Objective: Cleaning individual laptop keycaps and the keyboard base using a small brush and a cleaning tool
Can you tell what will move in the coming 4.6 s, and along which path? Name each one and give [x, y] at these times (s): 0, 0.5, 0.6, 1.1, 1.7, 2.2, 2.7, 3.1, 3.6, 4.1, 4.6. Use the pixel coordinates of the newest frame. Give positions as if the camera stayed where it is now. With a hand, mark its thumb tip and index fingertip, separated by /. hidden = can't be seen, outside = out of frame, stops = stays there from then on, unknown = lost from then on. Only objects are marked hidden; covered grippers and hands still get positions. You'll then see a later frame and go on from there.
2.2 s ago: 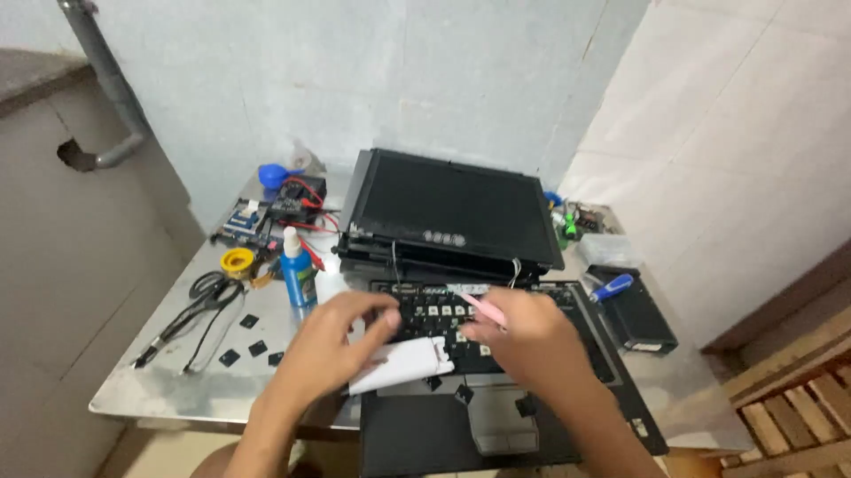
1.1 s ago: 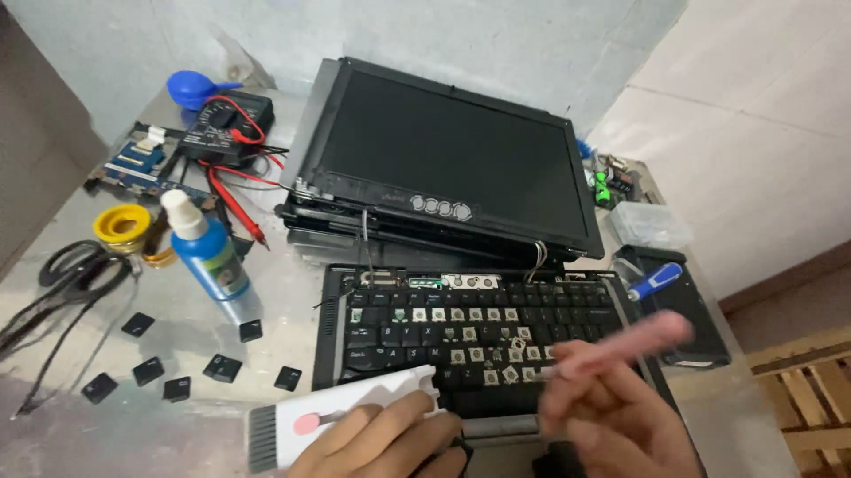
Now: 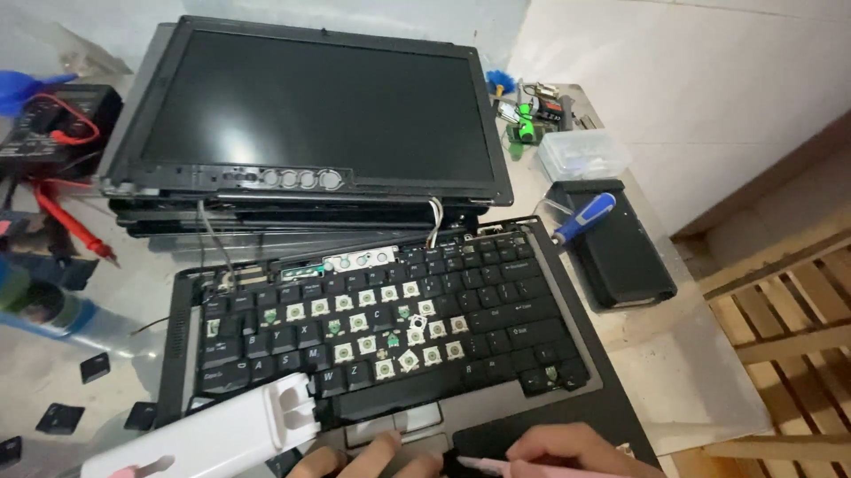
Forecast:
pink cleaning pen: [545, 471] [544, 469] [561, 461] [581, 463] [586, 459] [550, 461] [517, 462] [553, 463] [580, 459] [581, 458] [573, 462]
black keycap: [455, 463] [457, 463] [468, 459] [483, 461] [487, 460] hidden hidden hidden [481, 462] stops
left hand: outside/[434, 467] [455, 472]/[443, 464] [459, 476]/[453, 446] [471, 468]/[467, 440] [467, 472]/[469, 441] [451, 469]/[457, 433] outside/[463, 437] outside/[467, 446] outside/[463, 451] outside/[464, 449] outside/[467, 450]
right hand: [516, 477]/[495, 471] [523, 474]/[512, 476] [524, 460]/[523, 468] [533, 464]/[536, 468] [528, 461]/[540, 470] [519, 457]/[516, 464] [521, 452]/[521, 468] [518, 455]/[526, 475] [522, 460]/[527, 461] [526, 460]/[534, 463] [524, 467]/[537, 472]

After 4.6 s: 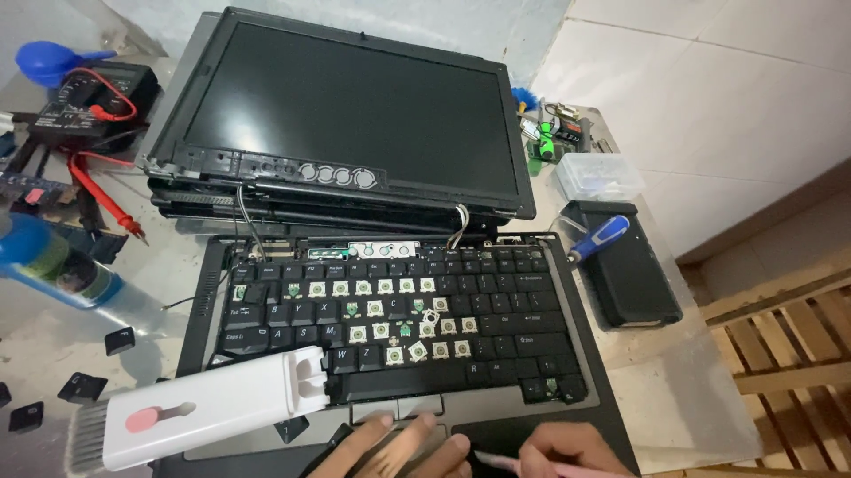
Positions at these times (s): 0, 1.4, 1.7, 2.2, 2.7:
pink cleaning pen: [565, 470] [568, 470] [573, 469] [576, 461] [551, 395]
left hand: outside/[466, 449] outside/[464, 434] outside/[468, 434] [455, 472]/[466, 435] [465, 465]/[460, 445]
right hand: [517, 472]/[529, 477] [516, 463]/[525, 473] [518, 458]/[532, 476] [517, 457]/[522, 460] [519, 411]/[490, 426]

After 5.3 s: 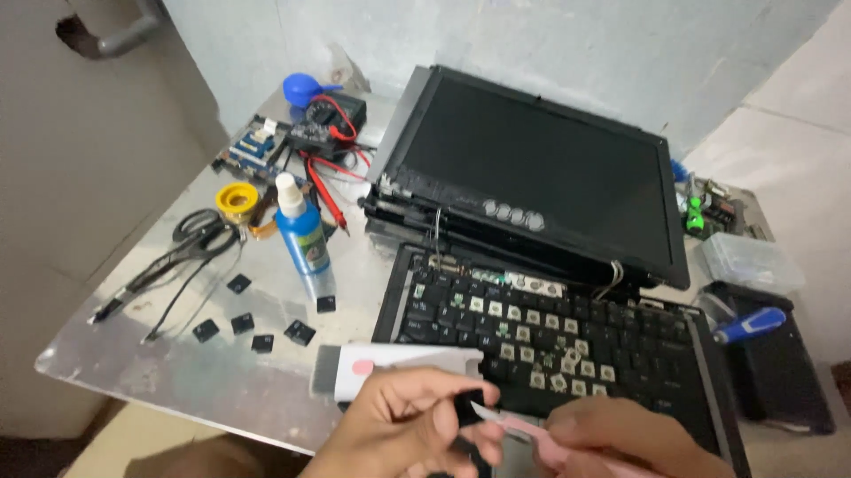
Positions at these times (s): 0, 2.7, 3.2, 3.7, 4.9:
pink cleaning pen: [565, 449] hidden hidden hidden outside
black keycap: [469, 406] [476, 413] [474, 415] [489, 424] [489, 412]
left hand: [455, 410]/[497, 392] [467, 412]/[502, 400] [465, 419]/[500, 412] [476, 425]/[513, 418] [478, 414]/[514, 401]

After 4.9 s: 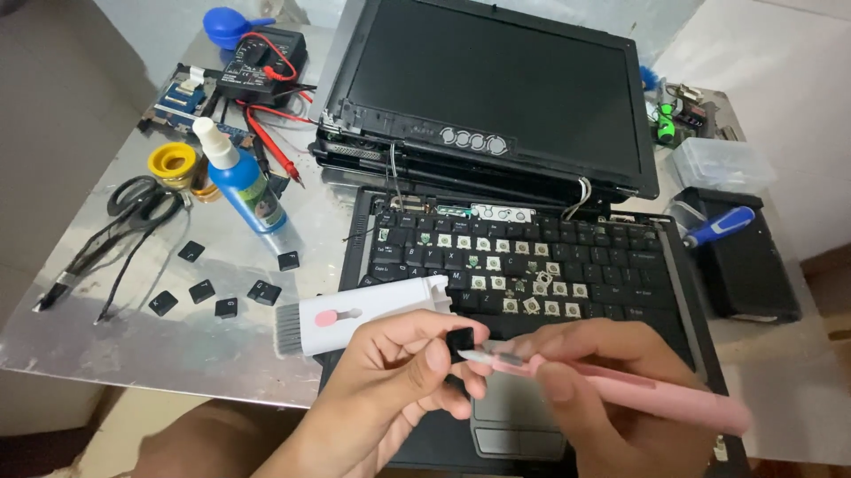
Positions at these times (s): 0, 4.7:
left hand: [447, 347]/[486, 331] outside/[701, 450]
right hand: [545, 356]/[546, 352] outside

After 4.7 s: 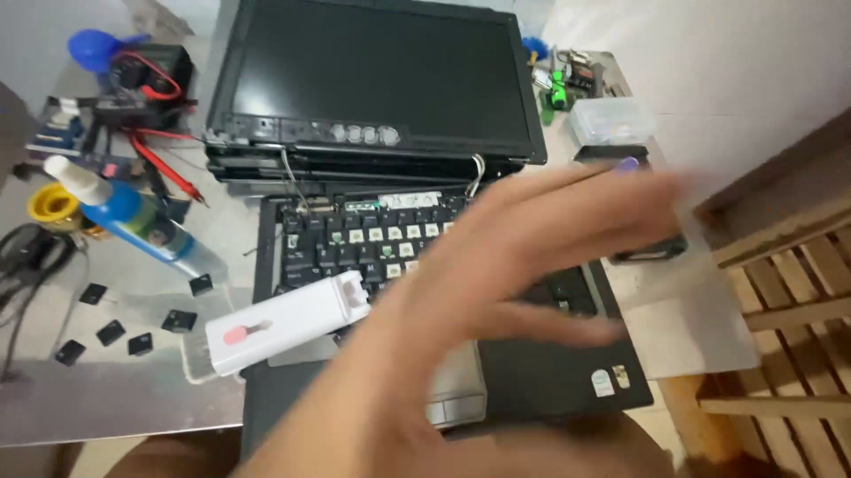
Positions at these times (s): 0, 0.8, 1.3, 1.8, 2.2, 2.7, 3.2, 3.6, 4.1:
pink cleaning pen: hidden [523, 257] [505, 269] [501, 272] [497, 276] [497, 290] [495, 292] [495, 303] [508, 294]
black keycap: hidden [377, 271] [381, 280] [375, 278] [390, 296] [391, 311] [384, 306] [379, 307] [383, 301]
left hand: [454, 442]/[516, 378] [374, 280]/[387, 260] [381, 289]/[407, 266] [350, 274]/[404, 263] [367, 286]/[411, 284] [370, 300]/[411, 304] [363, 297]/[403, 303] [364, 297]/[400, 301] [368, 293]/[404, 295]
right hand: outside/[821, 155] [478, 243]/[476, 253] [456, 257]/[456, 264] [453, 260]/[455, 268] [444, 265]/[449, 272] [444, 281]/[450, 291] [445, 279]/[446, 288] [440, 288]/[441, 296] [459, 277]/[460, 287]

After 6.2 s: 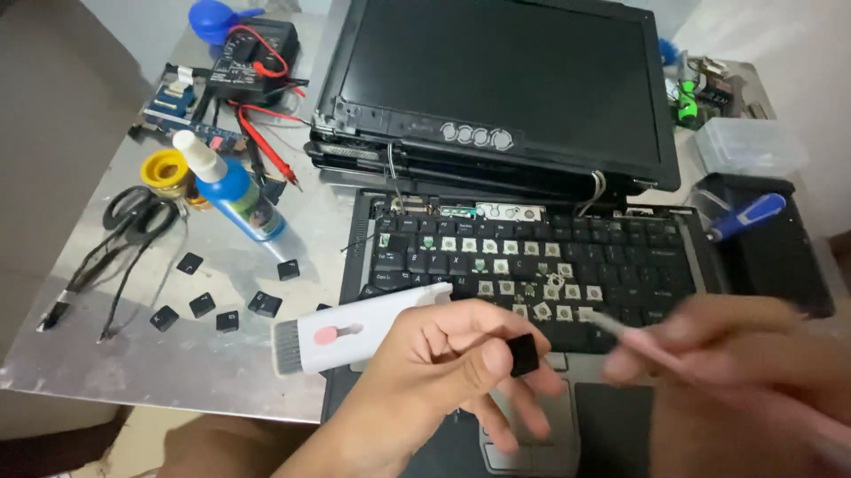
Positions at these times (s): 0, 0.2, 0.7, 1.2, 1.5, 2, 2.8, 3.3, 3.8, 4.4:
pink cleaning pen: [718, 389] [700, 411] [681, 409] [662, 417] [652, 425] [645, 416] [643, 413] [679, 399] [690, 401] [683, 425]
black keycap: [521, 355] [514, 347] [506, 345] [507, 349] [502, 348] [496, 336] [489, 341] [500, 350] [512, 357] [512, 359]
left hand: [508, 343]/[541, 352] [499, 339]/[537, 345] [496, 337]/[531, 343] [496, 341]/[528, 342] [491, 342]/[524, 343] [478, 330]/[523, 335] [477, 335]/[511, 332] [488, 350]/[519, 345] [496, 352]/[524, 350] [496, 357]/[530, 350]
right hand: [745, 396]/[705, 363] [717, 409]/[659, 367] [628, 365]/[603, 379] [607, 370]/[595, 401] [620, 431]/[612, 390] [630, 443]/[613, 365] [641, 438]/[607, 374] [652, 400]/[621, 363] [663, 393]/[581, 350] [717, 437]/[632, 385]

